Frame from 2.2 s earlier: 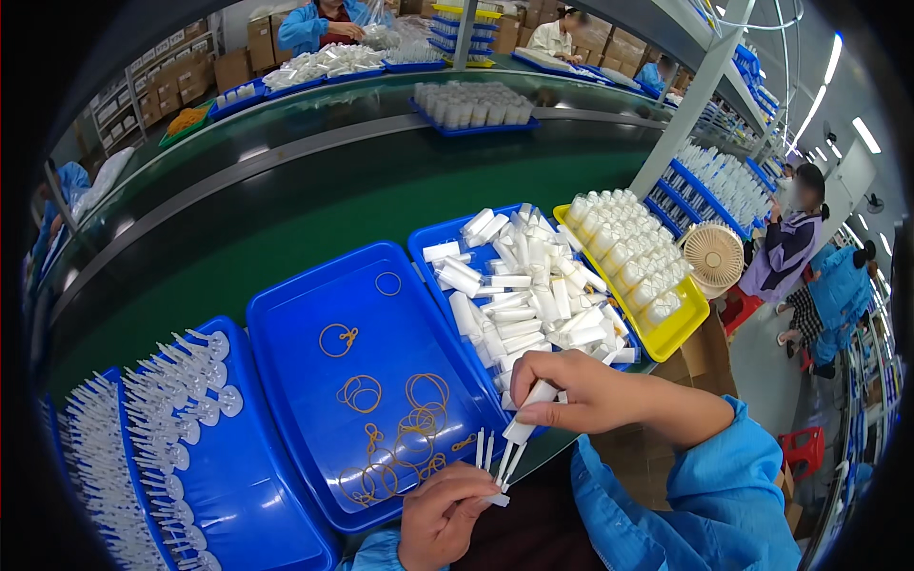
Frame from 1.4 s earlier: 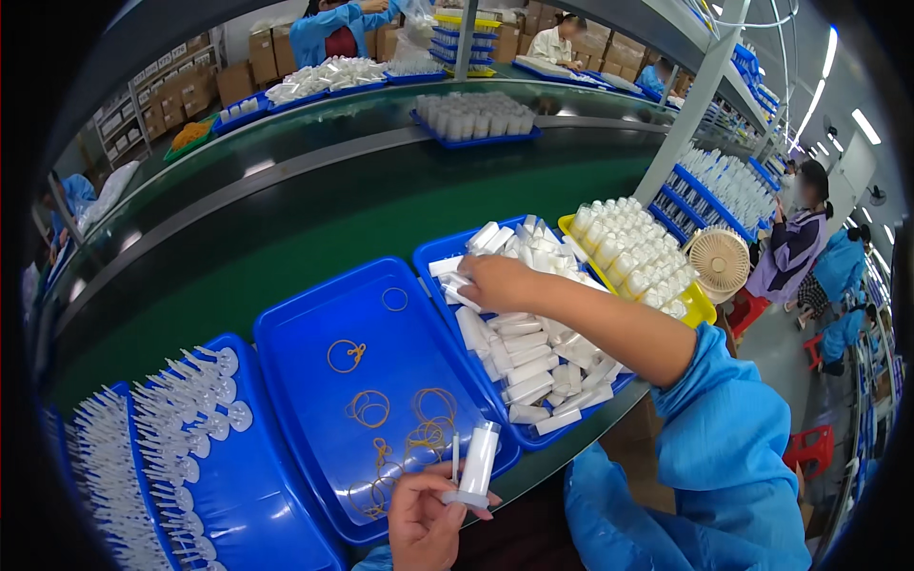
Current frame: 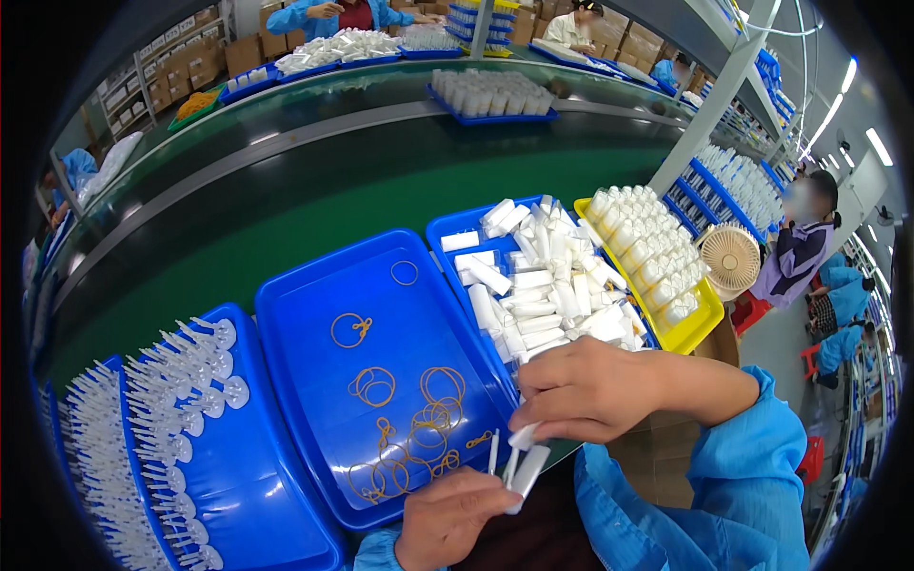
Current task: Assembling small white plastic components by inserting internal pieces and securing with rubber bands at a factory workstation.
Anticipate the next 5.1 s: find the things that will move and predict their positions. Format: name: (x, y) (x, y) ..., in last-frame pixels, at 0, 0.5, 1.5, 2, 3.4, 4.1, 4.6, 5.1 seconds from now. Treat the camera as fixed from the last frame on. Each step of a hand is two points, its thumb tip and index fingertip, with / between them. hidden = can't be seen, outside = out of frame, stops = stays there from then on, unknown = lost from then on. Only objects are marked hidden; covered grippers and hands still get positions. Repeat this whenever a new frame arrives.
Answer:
clear pronged plastic base: (506, 498) (500, 516) (508, 495) (519, 495) (500, 494) (506, 501) (516, 510) (497, 488)
white plastic tube segment: (527, 475) (525, 491) (527, 456) (545, 463) (515, 450) (527, 458) (534, 469) (522, 449)
white plastic tube segment: (526, 434) (506, 481) (509, 458) (521, 460) (488, 446) hidden hidden hidden
white plastic tube segment: hidden hidden (498, 389) (530, 417) (470, 451) (488, 459) (496, 468) (477, 452)
white plastic tube segment: hidden hidden hidden hidden (495, 373) (504, 417) (511, 443) (497, 441)
left hand: (503, 503)/(512, 499) (504, 519)/(490, 501) (509, 503)/(512, 490) (511, 505)/(521, 498) (508, 497)/(503, 491) (516, 504)/(520, 497) (524, 510)/(508, 500) (465, 515)/(383, 412)
right hand: (546, 435)/(526, 429) (529, 503)/(506, 493) (485, 402)/(445, 332) (527, 409)/(482, 374) (489, 366)/(455, 336) (503, 412)/(464, 386) (511, 437)/(473, 415) (488, 424)/(452, 413)

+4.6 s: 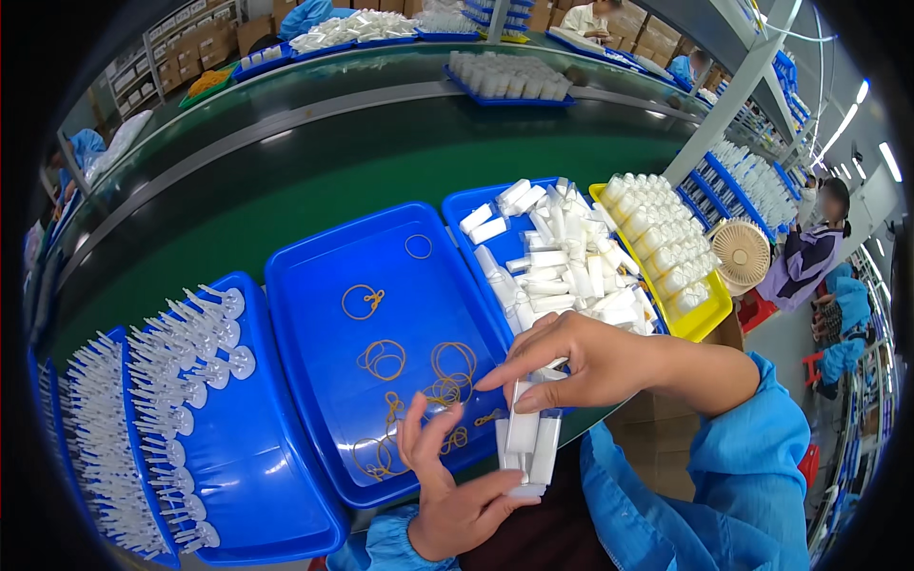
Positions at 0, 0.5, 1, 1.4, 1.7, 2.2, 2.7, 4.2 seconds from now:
clear pronged plastic base: (524, 490) (507, 466) (506, 546) hidden hidden hidden hidden hidden
white plastic tube segment: (544, 448) (534, 426) (509, 515) (478, 490) (436, 478) (441, 520) (469, 472) hidden
white plastic tube segment: (506, 445) (488, 427) hidden hidden hidden hidden hidden hidden
orange rubber band: (454, 361) (454, 361) (454, 361) (457, 361) (452, 354) (494, 444) (524, 511) hidden
left hand: (532, 490)/(516, 480) (476, 491)/(393, 383) (496, 538)/(535, 499) (518, 501)/(503, 471) (478, 473)/(457, 462) (491, 554)/(486, 504) (499, 484)/(397, 389) (193, 500)/(173, 479)
right hand: (524, 413)/(486, 389) (501, 399)/(465, 386) (513, 526)/(448, 506) (444, 346)/(437, 339) (445, 335)/(440, 331) (501, 414)/(483, 406) (609, 553)/outside (703, 282)/(705, 283)

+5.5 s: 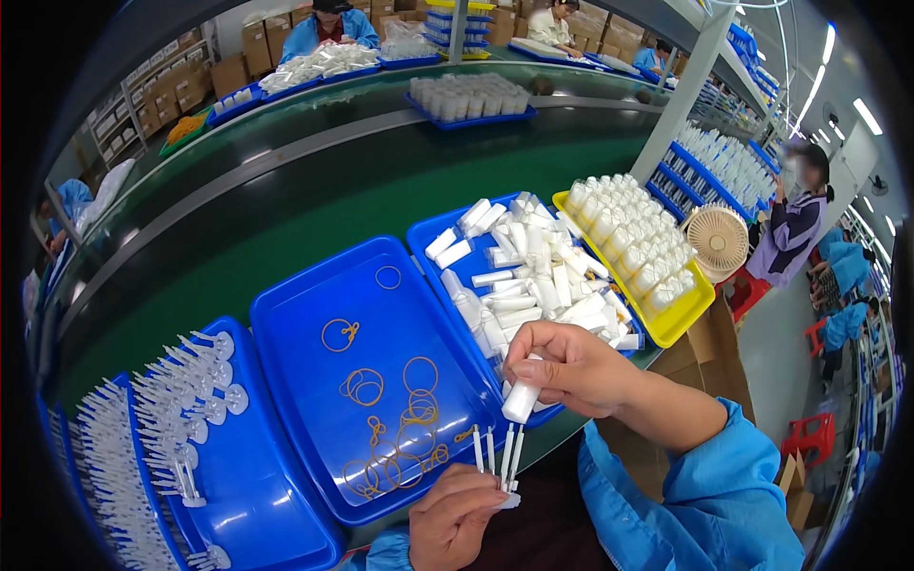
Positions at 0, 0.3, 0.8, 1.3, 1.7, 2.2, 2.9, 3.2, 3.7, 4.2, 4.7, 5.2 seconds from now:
clear pronged plastic base: (503, 494) (497, 490) (504, 492) (466, 477) (474, 486) (492, 486) (496, 494) (502, 506) (481, 506) (440, 483) (478, 488) (482, 482)
white plastic tube segment: (523, 391) (529, 401) (541, 429) (481, 438) (485, 441) (517, 447) (520, 467) (531, 481) (497, 488) (447, 437) (496, 446) (501, 449)
white plastic tube segment: hidden hidden hidden hidden hidden (500, 392) (514, 416) (524, 442) (480, 477) (461, 444) (480, 441) (483, 449)
white plastic tube segment: (453, 254) (453, 254) (453, 254) (453, 254) (453, 254) (453, 254) (453, 254) (453, 254) (453, 254) (449, 257) (477, 359) (486, 398)
left hand: (500, 500)/(499, 496) (499, 493)/(493, 486) (507, 496)/(508, 496) (473, 481)/(457, 468) (474, 490)/(461, 475) (496, 492)/(491, 475) (495, 499)/(498, 496) (503, 512)/(507, 510) (487, 495)/(468, 486) (449, 482)/(428, 470) (480, 491)/(476, 482) (480, 484)/(486, 481)
right hand: (517, 369)/(514, 368) (524, 374)/(517, 376) (536, 422)/(537, 414) (482, 357)/(473, 334) (495, 291)/(484, 273) (513, 396)/(491, 384) (529, 435)/(496, 421) (538, 451)/(507, 444) (514, 501)/(477, 485) (456, 264)/(448, 247) (472, 353)/(442, 328) (489, 398)/(488, 384)

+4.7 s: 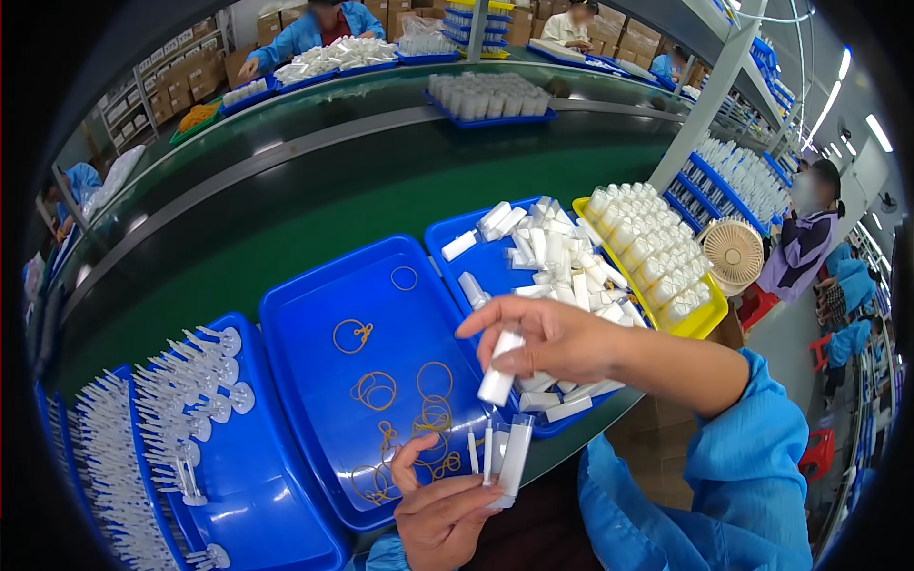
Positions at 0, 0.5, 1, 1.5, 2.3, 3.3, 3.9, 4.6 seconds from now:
clear pronged plastic base: (494, 498) (497, 492) (499, 504) (469, 501) (505, 508) (505, 510) (480, 505) (449, 520)
white plastic tube segment: (514, 457) (518, 460) (524, 476) (478, 461) (524, 472) (525, 484) (485, 472) hidden
white plastic tube segment: (501, 368) (510, 409) (509, 470) (496, 466) (480, 461) (480, 475) (437, 469) hidden
white plastic tube segment: (458, 246) (458, 246) (458, 246) (456, 254) (506, 406) (502, 472) (457, 474) (411, 489)
left hand: (496, 502)/(493, 493) (495, 494)/(501, 492) (498, 498)/(474, 491) (484, 505)/(463, 494) (514, 516)/(505, 505) (520, 507)/(410, 468) (429, 469)/(478, 433) (454, 493)/(453, 475)
right hand: (495, 361)/(464, 333) (511, 408)/(509, 393) (504, 468)/(495, 452) (465, 255)/(455, 245) (502, 411)/(481, 392) (495, 470)/(492, 458) (475, 509)/(418, 444) (437, 372)/(426, 357)

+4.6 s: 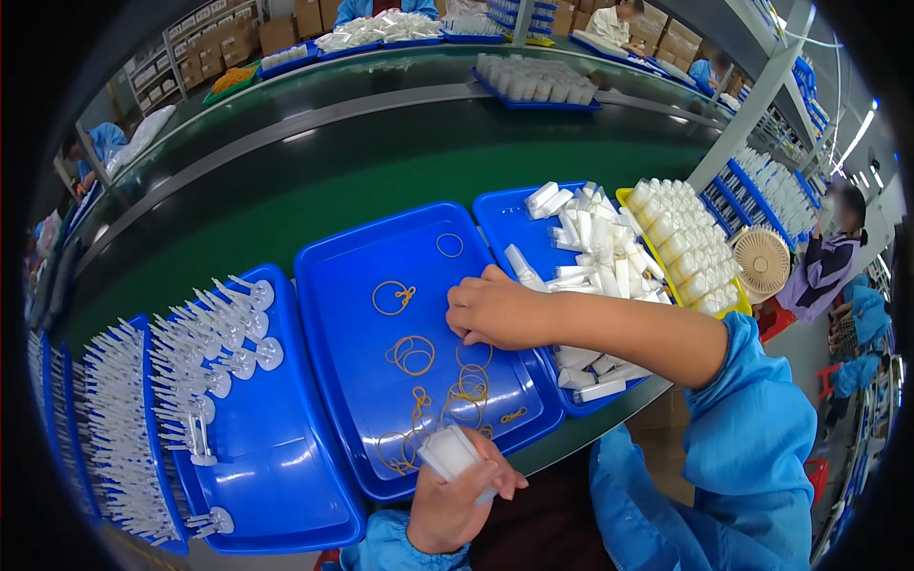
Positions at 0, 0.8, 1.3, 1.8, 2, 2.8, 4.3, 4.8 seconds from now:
clear pronged plastic base: (481, 492) hidden hidden hidden (515, 489) (513, 465) hidden hidden
white plastic tube segment: (453, 455) (480, 498) (484, 469) (520, 468) (527, 451) (503, 429) hidden hidden
orange rubber band: (474, 353) (523, 425) (530, 521) (529, 465) (519, 462) (507, 436) hidden hidden
left hand: (490, 464)/(488, 446) (521, 525)/(518, 450) (527, 479)/(444, 388) (519, 459)/(460, 409) (534, 476)/(490, 382) (490, 432)/(471, 381) (219, 501)/(191, 473) (243, 516)/(217, 481)
right hand: (473, 344)/(463, 328) (522, 399)/(527, 388) (607, 545)/(577, 560) (529, 473)/(500, 444) (521, 446)/(507, 415) (513, 467)/(502, 381) (729, 272)/(739, 257) (528, 269)/(510, 259)

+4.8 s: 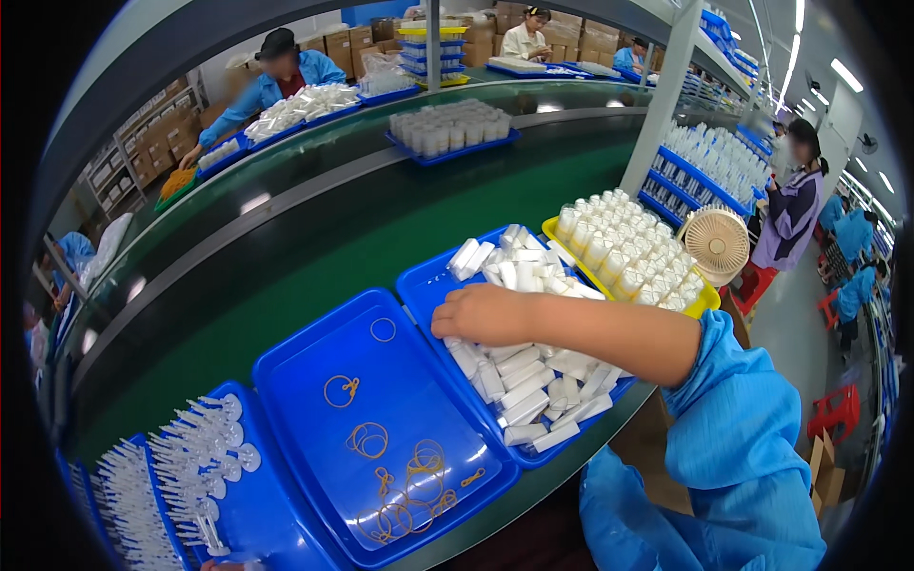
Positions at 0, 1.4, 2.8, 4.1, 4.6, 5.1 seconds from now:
clear pronged plastic base: hidden (500, 534) (479, 527) (470, 537) (476, 538) (466, 554)
white plastic tube segment: hidden (513, 443) (492, 490) (488, 501) (493, 506) (492, 521)
white plastic tube segment: hidden hidden (504, 323) (360, 429) stops
white plastic tube segment: hidden hidden hidden (454, 431) (474, 446) (474, 489)
left hand: outside/(235, 567) (491, 537)/(496, 529) (478, 533)/(466, 517) (468, 541)/(466, 528) (471, 537)/(469, 532) (474, 549)/(453, 548)
right hand: (464, 334)/(443, 329) (514, 442)/(488, 409) (510, 351)/(495, 292) (432, 433)/(406, 403) (456, 444)/(457, 436) (456, 479)/(464, 472)

